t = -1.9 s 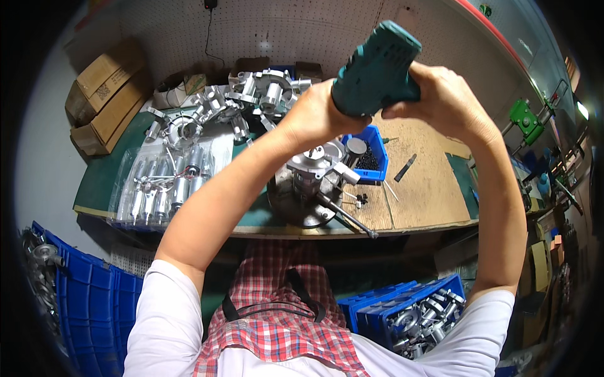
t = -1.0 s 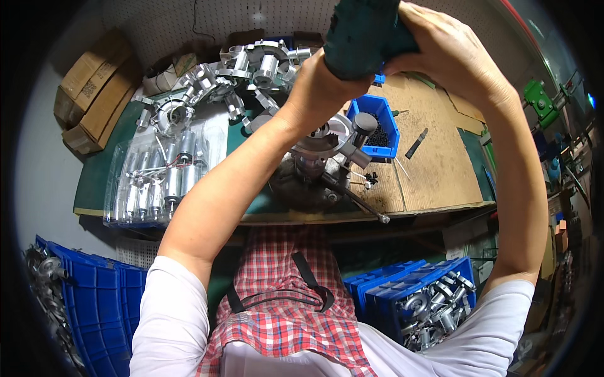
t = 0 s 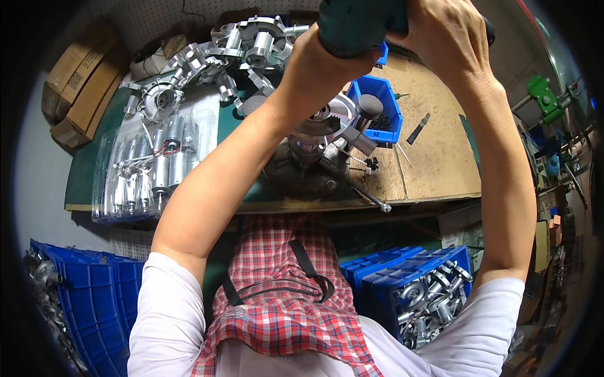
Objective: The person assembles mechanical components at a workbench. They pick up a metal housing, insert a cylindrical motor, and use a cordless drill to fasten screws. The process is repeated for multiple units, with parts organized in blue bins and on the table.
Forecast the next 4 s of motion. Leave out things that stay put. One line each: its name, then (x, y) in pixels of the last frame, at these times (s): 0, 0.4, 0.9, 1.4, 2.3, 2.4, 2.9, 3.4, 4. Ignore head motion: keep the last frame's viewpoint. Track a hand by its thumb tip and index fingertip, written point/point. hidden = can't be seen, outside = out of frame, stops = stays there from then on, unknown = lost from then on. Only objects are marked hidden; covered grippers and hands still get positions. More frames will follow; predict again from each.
teal cordless drill: (363, 21) (371, 18) (363, 11) (359, 22) (336, 7) (334, 5) (348, 17) stops
left hand: (379, 60)/(362, 51) (381, 63)/(359, 38) (382, 53)/(359, 23) (373, 67)/(352, 37) (349, 52)/(345, 49) (347, 50)/(343, 48) (362, 72)/(352, 58) (369, 66)/(355, 59) (364, 72)/(344, 38)
right hand: (402, 18)/outside (405, 31)/outside (395, 21)/outside (395, 32)/outside (372, 15)/outside (372, 14)/outside (394, 22)/outside (394, 25)/outside (381, 24)/outside

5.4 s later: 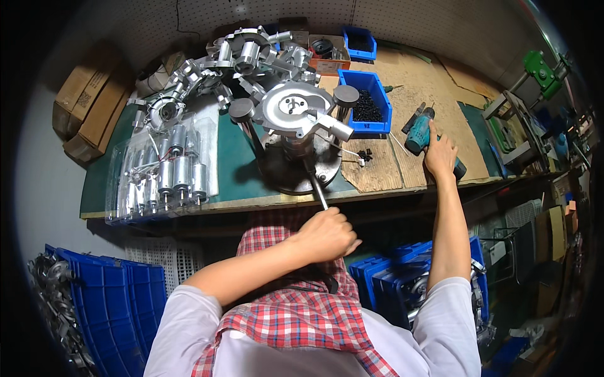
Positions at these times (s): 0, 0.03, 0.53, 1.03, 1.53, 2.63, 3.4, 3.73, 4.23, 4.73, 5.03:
round metal housing with motor: (294, 109) (294, 109) (289, 106) (294, 122) (494, 292) hidden hidden hidden hidden hidden hidden
round metal housing: (166, 111) (166, 111) (166, 111) (166, 111) (166, 111) (166, 111) (166, 111) (164, 108) (160, 103) (144, 81) (232, 260)
silver cylindrical motor: hidden hidden hidden hidden hidden hidden (177, 133) (163, 103) (303, 179) (350, 202) (319, 251)
steel fixture lever: (317, 188) (314, 190) (297, 192) (279, 193) (262, 195) stops
left hand: (353, 244)/(336, 240) (343, 248)/(325, 244) (284, 142)/(290, 143) (301, 154)/(299, 149) (323, 264)/(339, 233) (164, 110)/(155, 106) (180, 122)/(165, 111) (147, 98)/(137, 83) (178, 102)/(163, 94) (123, 93)/(136, 72) (206, 246)/(222, 241)
right hand: (428, 150)/(431, 122) (430, 151)/(432, 123) (290, 146)/(284, 172) (329, 200)/(362, 169) (478, 290)/(475, 299) (388, 205)/(389, 194) (338, 217)/(334, 213) (261, 192)/(253, 167) (305, 199)/(323, 164) (352, 222)/(370, 190) (327, 269)/(333, 226)

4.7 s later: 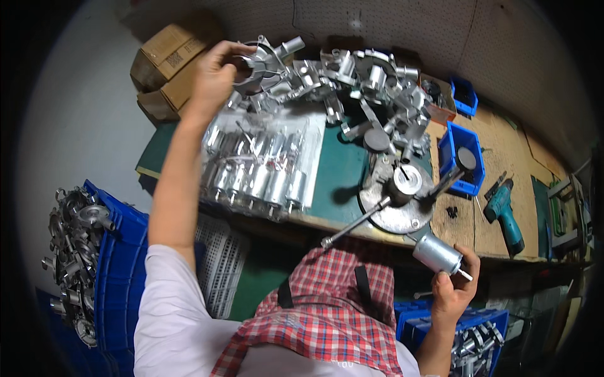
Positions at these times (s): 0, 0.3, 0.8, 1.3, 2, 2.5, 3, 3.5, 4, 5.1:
round metal housing: (259, 68) (310, 280) (313, 274) (313, 274) (317, 272) (322, 276) (327, 274) (361, 271) (351, 279) (301, 212)
silver cylindrical motor: (438, 255) (402, 294) (357, 283) (369, 266) (325, 273) (327, 272) (335, 268) hidden hidden hidden
clear plastic tray: (247, 166) (247, 166) (247, 166) (245, 124) (245, 131) stops
left hand: (233, 71)/(254, 55) (290, 260)/(311, 260) (253, 240)/(226, 220) (251, 137)/(226, 121) (329, 281)/(317, 247) (337, 293)/(324, 251) (325, 281)/(328, 239) (356, 292)/(359, 263) (357, 280)/(358, 256) (310, 237)/(313, 226)
right hand: (437, 275)/(455, 249) (404, 311)/(421, 274) (360, 295)/(369, 270) (375, 280)/(386, 254) (332, 286)/(336, 258) (339, 284)/(342, 265) (326, 274)/(347, 266) (379, 266)/(361, 260) (360, 278)/(349, 272) (452, 233)/(451, 231)

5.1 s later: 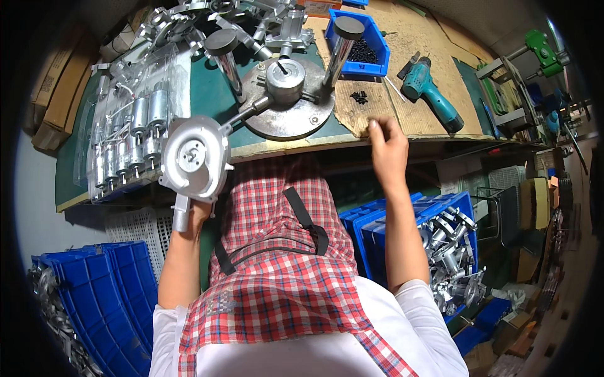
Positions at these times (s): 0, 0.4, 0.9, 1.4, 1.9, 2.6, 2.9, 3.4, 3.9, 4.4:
round metal housing: (194, 158) (241, 196) (251, 197) (255, 197) (251, 195) (252, 193) (248, 194) (251, 195) (239, 185) (252, 185)
small black screw: hidden hidden (274, 186) (257, 187) hidden hidden hidden hidden hidden hidden
small black screw: hidden hidden hidden hidden hidden (332, 109) (243, 200) hidden hidden hidden
small black screw: hidden hidden hidden hidden hidden hidden hidden hidden (364, 100) (259, 193)
left hand: (214, 180)/(214, 168) (251, 187)/(250, 175) (255, 183)/(255, 171) (266, 199)/(253, 176) (267, 198)/(257, 176) (265, 194)/(249, 169) (270, 201)/(252, 175) (271, 203)/(258, 178) (254, 186)/(240, 165) (268, 194)/(248, 166)
right hand: (371, 122)/(369, 120) (368, 93)/(369, 91) (288, 180)/(288, 174) (267, 190)/(269, 183) (324, 127)/(331, 120) (334, 118)/(336, 112) (252, 201)/(252, 192) (258, 202)/(269, 182) (368, 101)/(370, 97) (270, 196)/(271, 189)

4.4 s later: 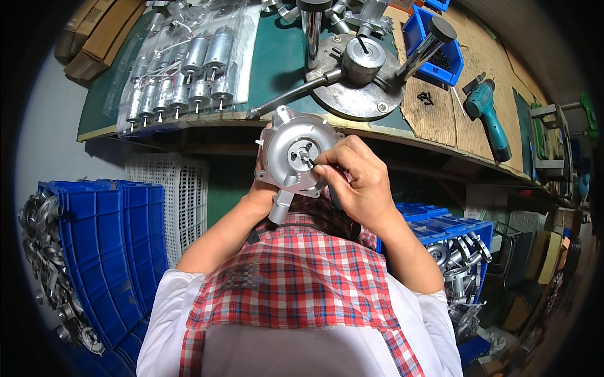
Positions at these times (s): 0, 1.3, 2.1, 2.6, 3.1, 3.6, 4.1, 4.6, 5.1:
teal cordless drill: (485, 110) (535, 131) (350, 207) (357, 204) (363, 211) (354, 205) (350, 206) (359, 215) (346, 229)
round metal housing: (300, 155) (259, 191) (270, 189) (273, 190) (273, 190) (273, 188) stops
left hand: (313, 168)/(299, 134) (264, 190)/(260, 173) (265, 190)/(262, 174) (269, 196)/(264, 171) (269, 190)/(262, 170) (270, 191)/(263, 171) (271, 193)/(269, 173) (269, 186)/(265, 167) (270, 188)/(269, 170)
right hand: (321, 170)/(325, 163) (513, 129)/(507, 129) (345, 237)/(344, 219) (347, 233)/(346, 207) (349, 239)/(347, 223) (344, 236)/(343, 218) (343, 228)/(338, 207) (351, 245)/(349, 224) (345, 245)/(340, 210)

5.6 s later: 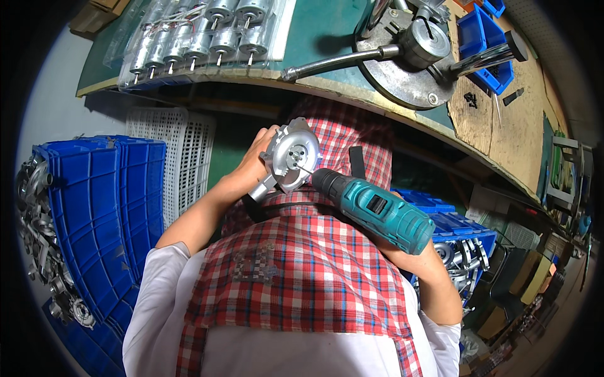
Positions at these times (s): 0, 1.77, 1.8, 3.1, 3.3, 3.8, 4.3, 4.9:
teal cordless drill: (377, 209) (506, 120) (507, 119) (523, 137) (523, 137) (523, 137) (523, 137) (555, 144)
round metal housing: (293, 156) outside outside (427, 8) (425, 6) (433, 11) (432, 9) (482, 19)
steel fixture lever: (339, 62) hidden hidden (360, 63) (355, 66) (447, 112) (487, 119) (493, 133)
left hand: (287, 158)/(289, 138) (420, 33)/(422, 12) (424, 31)/(424, 13) (437, 49)/(430, 28) (439, 50)/(430, 27) (448, 53)/(437, 32) (448, 53)/(440, 29) (432, 14)/outside
right hand: (367, 233)/(373, 199) (504, 135)/(524, 117) (505, 135)/(524, 118) (316, 82)/(319, 85) (321, 89)/(318, 89) (411, 136)/(426, 111) (483, 120)/(494, 105) (538, 146)/(544, 142)

